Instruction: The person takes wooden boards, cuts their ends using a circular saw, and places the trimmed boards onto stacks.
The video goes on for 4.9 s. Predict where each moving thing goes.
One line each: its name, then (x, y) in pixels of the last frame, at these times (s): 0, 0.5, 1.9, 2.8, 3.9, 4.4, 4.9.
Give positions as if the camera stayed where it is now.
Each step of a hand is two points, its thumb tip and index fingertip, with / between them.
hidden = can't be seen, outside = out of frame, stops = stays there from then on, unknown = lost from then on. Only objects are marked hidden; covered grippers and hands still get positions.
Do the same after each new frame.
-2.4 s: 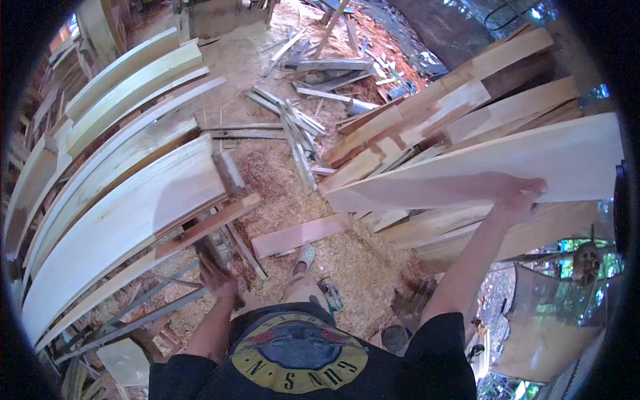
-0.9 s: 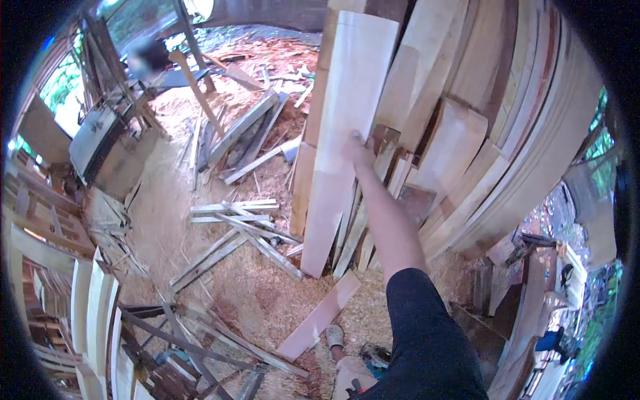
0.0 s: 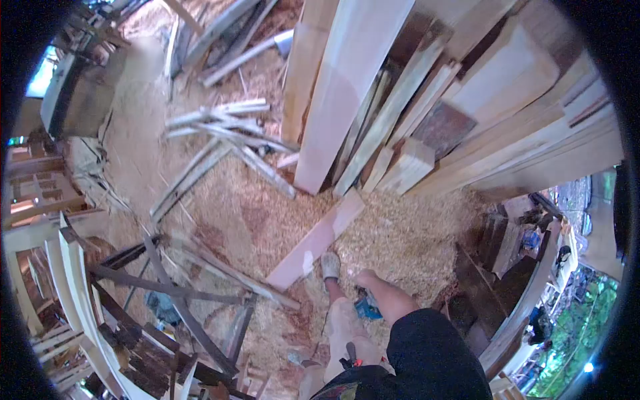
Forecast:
short pinkish wooden board: (316, 241) (316, 241) (299, 222) (284, 116) (291, 88) (294, 100) (294, 100)
left hand: (209, 360)/(189, 357) (219, 379)/(201, 379) (221, 382)/(215, 385) (237, 381)/(226, 383) (221, 373)/(212, 374) (231, 384)/(224, 384) (229, 378)/(214, 380)
right hand: (353, 275)/(358, 274) (324, 244)/(324, 241) (300, 236)/(305, 230) (250, 123)/(255, 119) (267, 136)/(262, 122) (292, 180)/(293, 174) (314, 299)/(317, 295)

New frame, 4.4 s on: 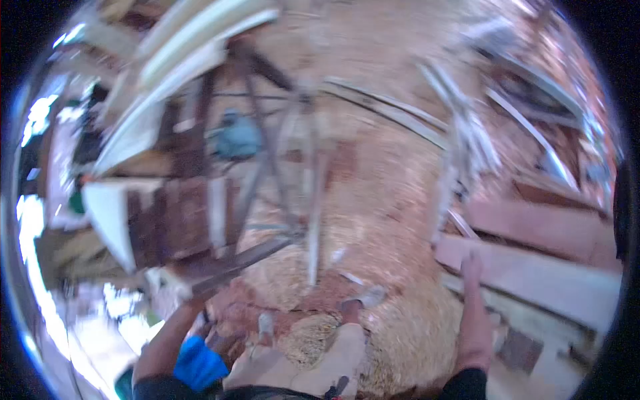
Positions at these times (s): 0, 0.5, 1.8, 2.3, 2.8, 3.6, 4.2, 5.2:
long wide whitish wooden board: (108, 220) (108, 220) (108, 220) (108, 220) (108, 220) (108, 220) (108, 220) (88, 216)
left hand: (207, 284)/(199, 274) (214, 279)/(198, 263) (164, 291)/(169, 287) (153, 282)/(156, 279) (177, 303)/(181, 303) (177, 297)/(182, 295) (166, 297)/(170, 299) (93, 223)/(99, 223)
right hand: (466, 258)/(469, 254) (351, 320)/(354, 319) (168, 314)/(174, 308) (160, 311)/(166, 303) (121, 274)/(119, 266) (144, 255)/(153, 245) (151, 245)/(166, 244) (122, 244)/(140, 228)

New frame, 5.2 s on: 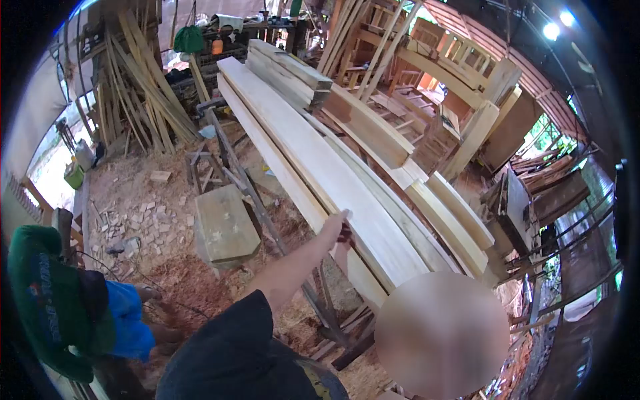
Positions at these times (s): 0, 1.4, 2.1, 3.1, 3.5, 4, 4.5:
long wide whitish wooden board: (325, 175) (284, 271) (289, 298) (299, 311) (290, 295) (282, 279) (298, 296)
left hand: (345, 210)/(348, 221) (302, 304)/(314, 305) (298, 311)/(304, 318) (307, 306)/(310, 312) (301, 303)/(306, 309) (282, 264)/(284, 270) (345, 309)/(345, 298)
right hand: (452, 334)/(447, 331) outside outside outside outside (395, 393)/(389, 397) outside

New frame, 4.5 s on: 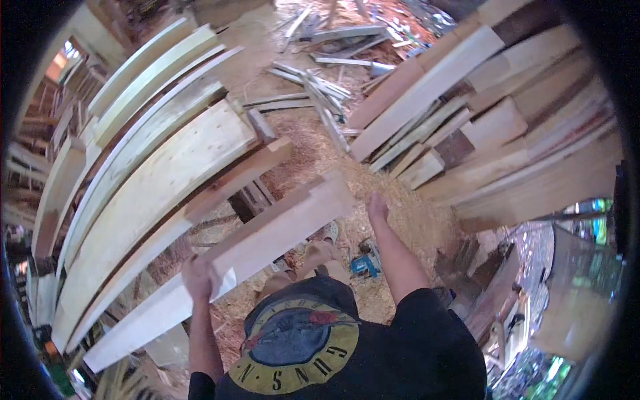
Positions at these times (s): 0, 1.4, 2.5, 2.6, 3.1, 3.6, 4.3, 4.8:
long wide whitish wooden board: (215, 272) (226, 277) (236, 265) (241, 264) (249, 260) (243, 261) (235, 278) (230, 282)
blue circular saw: (366, 262) (366, 262) (366, 262) (366, 262) (370, 257) (374, 260) (387, 289) (380, 289)
left hand: (202, 264)/(191, 259) (258, 229)/(244, 229) (228, 230)/(224, 232) (233, 231)/(225, 230) (241, 226)/(237, 225) (230, 231)/(226, 234) (259, 226)/(250, 234) (260, 225)/(249, 230)
right hand: (371, 197)/(369, 198) (348, 308)/(348, 311) (375, 294)/(374, 294) (371, 289)/(371, 289) (364, 266)/(368, 261) (372, 268)/(374, 267) (388, 293)/(394, 289) (380, 287)/(383, 284)

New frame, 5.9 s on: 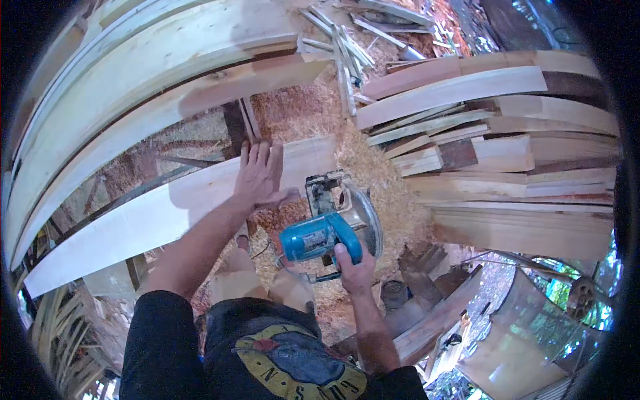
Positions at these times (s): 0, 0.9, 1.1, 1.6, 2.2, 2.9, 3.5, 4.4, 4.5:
long wide whitish wooden board: (170, 208) (177, 213) (179, 212) (183, 210) (182, 210) (180, 210) (179, 211) (173, 216) (173, 216)
blue circular saw: (330, 230) (320, 232) (320, 233) (321, 232) (320, 232) (321, 231) (320, 230) stops
left hand: (293, 186)/(274, 141) (296, 191)/(272, 144) (295, 191)/(272, 145) (296, 192)/(272, 146) (295, 191)/(272, 146) (294, 190)/(272, 148) (292, 189)/(271, 149) (248, 156)/(228, 173) (248, 156)/(228, 173)
right hand: (338, 247)/(341, 244) (335, 245)/(336, 247) (335, 245)/(336, 248) (336, 244)/(335, 249) (334, 244)/(335, 249) (334, 245)/(335, 247) (332, 243)/(333, 244) (330, 239)/(330, 241) (330, 238)/(331, 241)

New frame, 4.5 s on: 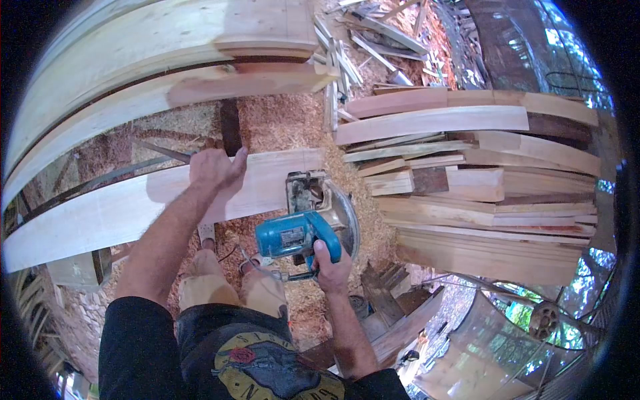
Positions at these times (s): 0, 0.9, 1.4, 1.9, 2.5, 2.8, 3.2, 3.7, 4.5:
long wide whitish wooden board: (155, 202) (150, 205) (148, 208) (146, 213) (145, 219) (144, 223) (143, 232) (142, 242) (144, 256)
blue circular saw: (308, 229) (305, 222) (303, 220) (303, 220) (301, 225) (300, 225) (301, 231) (305, 237) (312, 245)
left hand: (245, 151)/(219, 166) (244, 153)/(218, 168) (242, 156)/(217, 172) (241, 160)/(216, 175) (238, 167)/(214, 180) (238, 171)/(214, 184) (239, 178)/(214, 191) (240, 187)/(215, 200) (245, 200)/(219, 209)
right hand: (319, 242)/(317, 246) (316, 235)/(315, 240) (315, 234)/(314, 240) (315, 233)/(314, 243) (315, 236)/(312, 246) (315, 236)/(311, 246) (316, 241)/(312, 250) (318, 249)/(316, 256) (329, 254)/(323, 268)

